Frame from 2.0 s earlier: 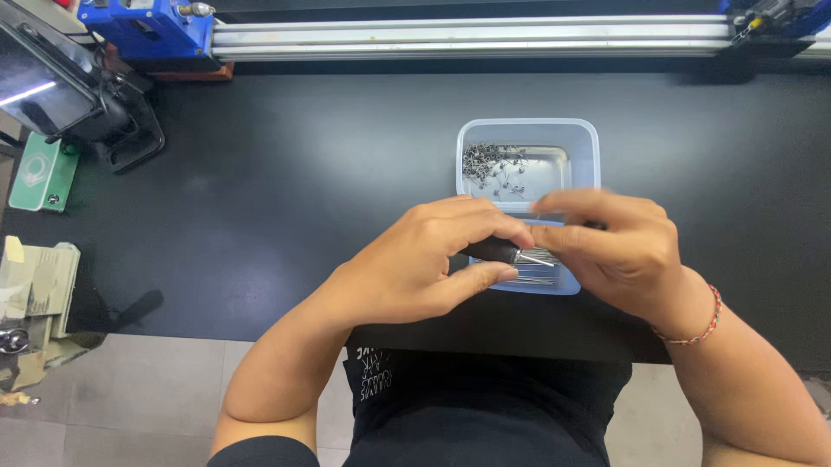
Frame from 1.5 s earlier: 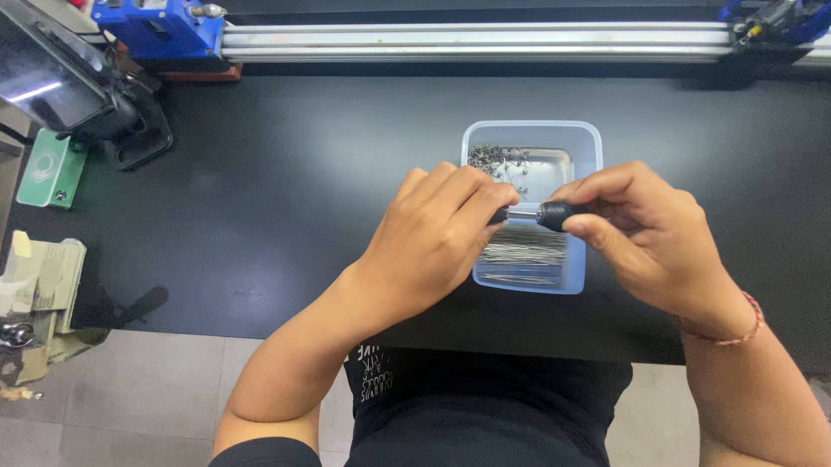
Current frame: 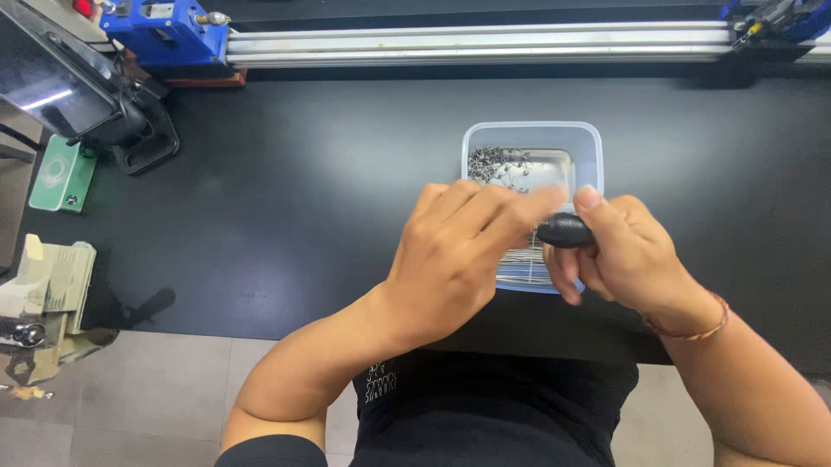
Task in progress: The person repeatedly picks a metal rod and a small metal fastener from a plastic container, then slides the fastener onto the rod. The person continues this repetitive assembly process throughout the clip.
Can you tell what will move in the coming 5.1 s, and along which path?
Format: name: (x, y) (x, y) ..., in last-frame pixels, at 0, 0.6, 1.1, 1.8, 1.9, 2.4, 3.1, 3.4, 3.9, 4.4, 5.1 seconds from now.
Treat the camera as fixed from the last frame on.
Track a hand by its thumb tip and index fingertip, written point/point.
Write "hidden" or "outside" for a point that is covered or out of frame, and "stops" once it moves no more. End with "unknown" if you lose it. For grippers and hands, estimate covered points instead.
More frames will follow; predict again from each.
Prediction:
black-handled tool with metal pin: hidden (496, 222) (498, 223) (491, 233) (491, 227) (496, 229) (456, 172) (474, 199) (478, 249) (501, 249) (488, 221)
black oval hollow handle: (566, 231) (566, 233) (569, 234) (577, 232) (603, 216) hidden hidden hidden (617, 241) (591, 233) (558, 223)
thin metal rod: (534, 249) (534, 241) (536, 242) (524, 231) (521, 224) (523, 227) hidden hidden hidden hidden hidden
thin metal rod: hidden hidden hidden hidden hidden hidden hidden hidden hidden (534, 249) (516, 225)
left hand: (503, 212)/(558, 198) (492, 219)/(548, 213) (496, 217)/(550, 215) (516, 256)/(525, 154) (517, 252)/(521, 155) (518, 248)/(525, 181) (452, 180)/(471, 136) (489, 217)/(505, 166) (495, 275)/(509, 242) (518, 272)/(527, 247) (485, 226)/(502, 209)
right hand: (581, 189)/(580, 283) (582, 193)/(578, 290) (588, 194)/(589, 284) (555, 249)/(569, 226) (581, 228)/(610, 218) (551, 230)/(537, 228) (547, 256)/(545, 259) (564, 259)/(560, 265) (567, 229)/(563, 227) (552, 227)/(546, 242) (553, 242)/(551, 208)

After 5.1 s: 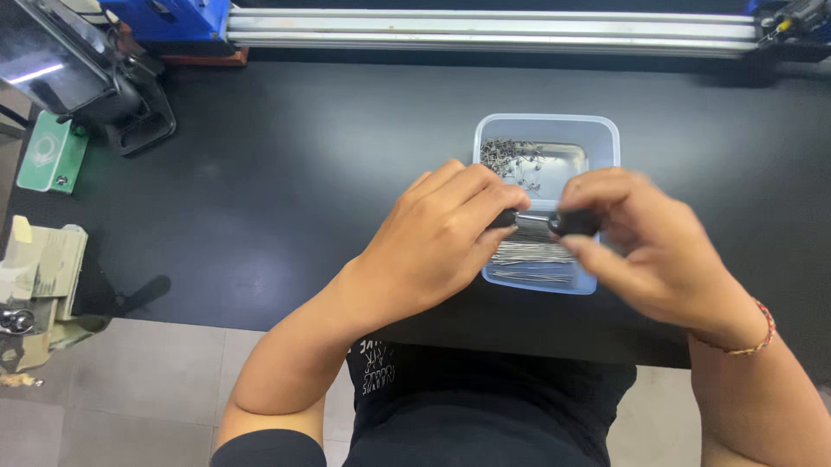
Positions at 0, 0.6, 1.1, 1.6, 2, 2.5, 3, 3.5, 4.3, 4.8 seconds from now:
black-handled tool with metal pin: (503, 218) (509, 220) (516, 224) (495, 211) (502, 215) (501, 215) (505, 217) (511, 226) (510, 224) (475, 172)
black oval hollow handle: (575, 222) (553, 221) (565, 226) (566, 226) (566, 227) (570, 228) (576, 231) (586, 228) (613, 236) hidden
thin metal rod: (532, 223) (525, 218) (538, 223) (535, 260) (543, 241) (542, 234) (546, 238) (550, 227) (540, 224) hidden
left hand: (498, 223)/(518, 205) (507, 222)/(526, 204) (515, 236)/(523, 206) (497, 215)/(549, 200) (490, 213)/(545, 207) (487, 213)/(550, 206) (502, 221)/(558, 211) (543, 255)/(551, 152) (531, 247)/(547, 172) (468, 178)/(491, 133)
right hand: (569, 242)/(569, 207) (565, 237)/(561, 209) (588, 216)/(564, 266) (557, 247)/(576, 208) (602, 193)/(561, 212) (604, 193)/(566, 254) (604, 193)/(571, 274) (564, 255)/(582, 214) (569, 224)/(558, 214) (534, 246)/(541, 244)

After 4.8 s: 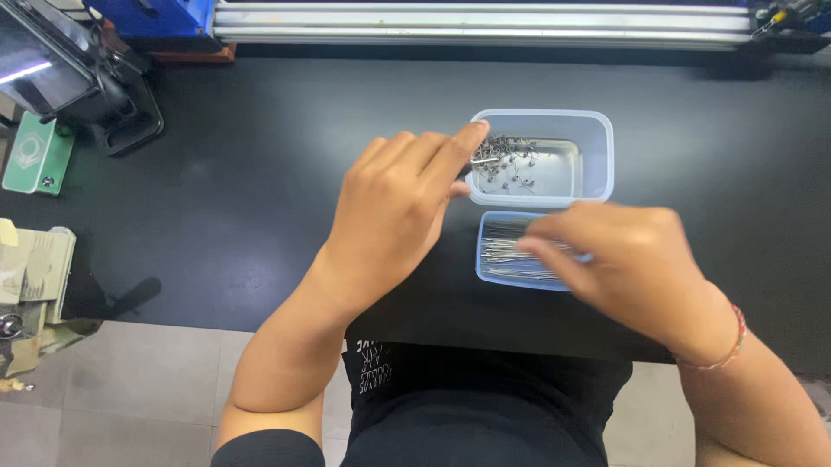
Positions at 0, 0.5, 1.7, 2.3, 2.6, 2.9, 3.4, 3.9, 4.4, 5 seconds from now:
black-handled tool with metal pin: (466, 167) (479, 216) (495, 209) (498, 209) (500, 215) (497, 214) (506, 223) (499, 216) (501, 218) (493, 216)
black oval hollow handle: hidden hidden hidden (610, 247) (575, 215) (570, 212) (551, 219) (568, 223) (572, 228) (565, 227)
thin metal rod: hidden hidden hidden hidden (529, 215) (526, 215) (523, 221) (538, 266) (536, 260) (537, 235)
left hand: (459, 174)/(480, 127) (491, 238)/(511, 192) (497, 221)/(513, 199) (503, 221)/(516, 198) (500, 225)/(512, 202) (495, 219)/(509, 202) (504, 226)/(520, 205) (495, 209)/(554, 201) (499, 212)/(557, 211) (494, 220)/(547, 204)
right hand: (527, 241)/(534, 240) (547, 238)/(556, 242) (566, 267)/(591, 255) (561, 261)/(565, 236) (567, 238)/(584, 195) (573, 233)/(585, 210) (574, 233)/(547, 237) (589, 185)/(599, 288) (594, 184)/(598, 278) (599, 198)/(559, 245)

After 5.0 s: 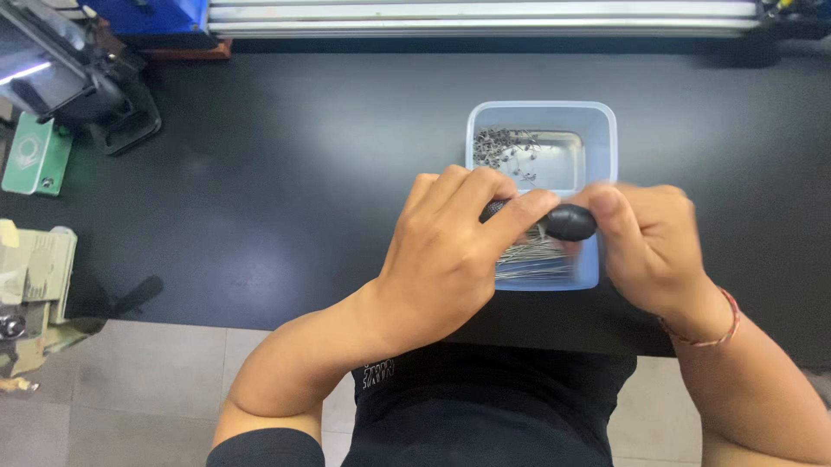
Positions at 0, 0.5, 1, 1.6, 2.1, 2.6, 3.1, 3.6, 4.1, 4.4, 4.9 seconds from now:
black-handled tool with metal pin: (495, 211) (496, 210) (505, 213) (474, 163) (496, 190) (492, 237) (514, 246) (501, 202) (510, 207) (502, 208) (488, 200)
black oval hollow handle: (569, 222) (571, 222) (576, 214) (588, 214) (624, 225) (663, 237) (611, 220) (568, 206) (550, 206) (562, 211) (560, 210)
thin metal rod: hidden hidden hidden hidden hidden (587, 253) (551, 254) (529, 201) (526, 204) (540, 229) (533, 232)
left hand: (496, 216)/(549, 199) (494, 209)/(556, 199) (530, 241)/(545, 132) (466, 171)/(494, 129) (497, 200)/(522, 160) (513, 257)/(521, 233) (534, 268)/(554, 246) (501, 202)/(512, 187) (516, 211)/(527, 189) (511, 221)/(514, 186) (478, 199)/(536, 188)
right hand: (603, 193)/(562, 241) (602, 182)/(577, 272) (559, 240)/(576, 194) (597, 191)/(551, 198) (572, 253)/(561, 264) (595, 228)/(602, 237) (563, 221)/(560, 230) (571, 222)/(585, 175) (578, 220)/(565, 210) (569, 245)/(559, 187) (564, 250)/(585, 185)

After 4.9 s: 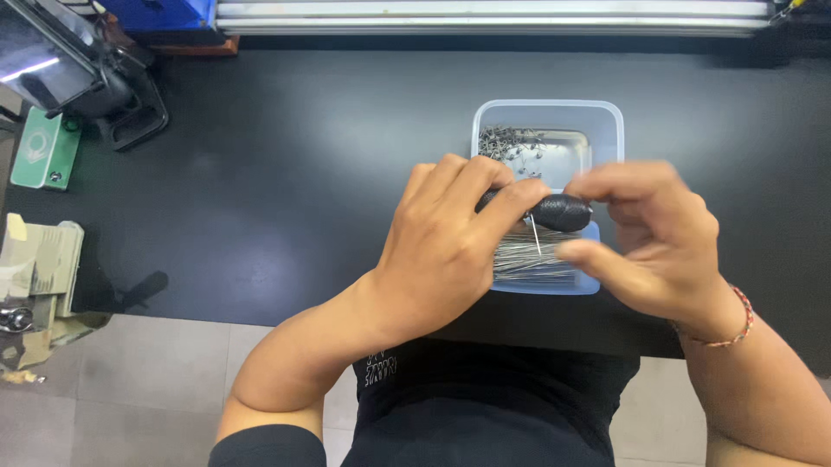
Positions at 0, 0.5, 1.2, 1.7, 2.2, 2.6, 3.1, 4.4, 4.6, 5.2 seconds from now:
black-handled tool with metal pin: (490, 202) (495, 203) (522, 216) (529, 216) (475, 152) (501, 193) (503, 258) (508, 205) (514, 216) (534, 221)
black oval hollow handle: (562, 213) (565, 212) (573, 218) (578, 220) (625, 205) hidden hidden (580, 207) (554, 214) (574, 219)
thin metal rod: (535, 235) (532, 222) (542, 219) (544, 217) hidden hidden hidden hidden hidden hidden
thin metal rod: hidden hidden hidden hidden hidden hidden (545, 270) (536, 205) (529, 212) (544, 223)
left hand: (480, 201)/(538, 190) (486, 202)/(538, 194) (512, 201)/(557, 151) (518, 200)/(560, 154) (455, 154)/(503, 132) (506, 205)/(530, 161) (531, 294)/(537, 254) (507, 201)/(517, 191) (507, 216)/(528, 198) (520, 207)/(552, 193)
right hand: (565, 253)/(587, 188) (577, 232)/(590, 175) (597, 209)/(577, 241) (553, 236)/(574, 201) (588, 207)/(594, 199) (550, 241)/(570, 265) (588, 248)/(555, 259) (584, 230)/(588, 207) (578, 220)/(566, 221) (595, 190)/(574, 260)

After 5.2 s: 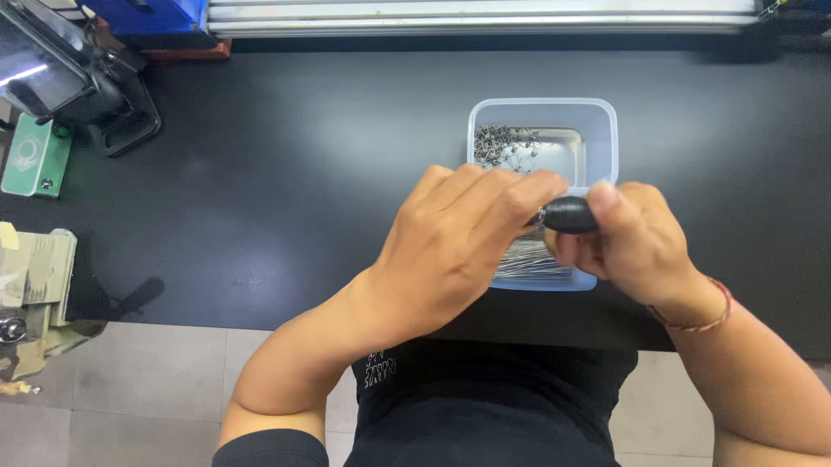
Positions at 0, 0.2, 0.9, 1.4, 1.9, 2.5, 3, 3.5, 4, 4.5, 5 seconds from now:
black-handled tool with metal pin: (531, 218) (494, 202) (521, 211) (524, 216) (498, 207) (469, 143) (484, 212) (509, 237) (508, 219) (504, 202) (511, 209)
black oval hollow handle: (570, 215) (564, 212) (570, 211) (570, 216) (572, 220) (599, 225) (622, 229) (625, 220) (629, 210) (573, 205) (552, 204)
thin metal rod: hidden hidden hidden hidden hidden hidden hidden (542, 246) (544, 223) (530, 201) (527, 206)
left hand: (516, 204)/(548, 190) (490, 196)/(540, 186) (523, 205)/(545, 151) (521, 206)/(550, 167) (521, 212)/(550, 194) (441, 139)/(479, 112) (497, 235)/(516, 203) (532, 264)/(542, 234) (519, 232)/(533, 211) (497, 206)/(516, 188) (510, 215)/(524, 190)
right hand: (591, 186)/(571, 256) (600, 188)/(554, 183) (567, 231)/(579, 190) (560, 234)/(575, 197) (546, 236)/(568, 200) (526, 244)/(543, 239) (575, 217)/(567, 208) (553, 224)/(550, 232) (579, 210)/(589, 169) (580, 217)/(580, 196) (579, 212)/(552, 222)

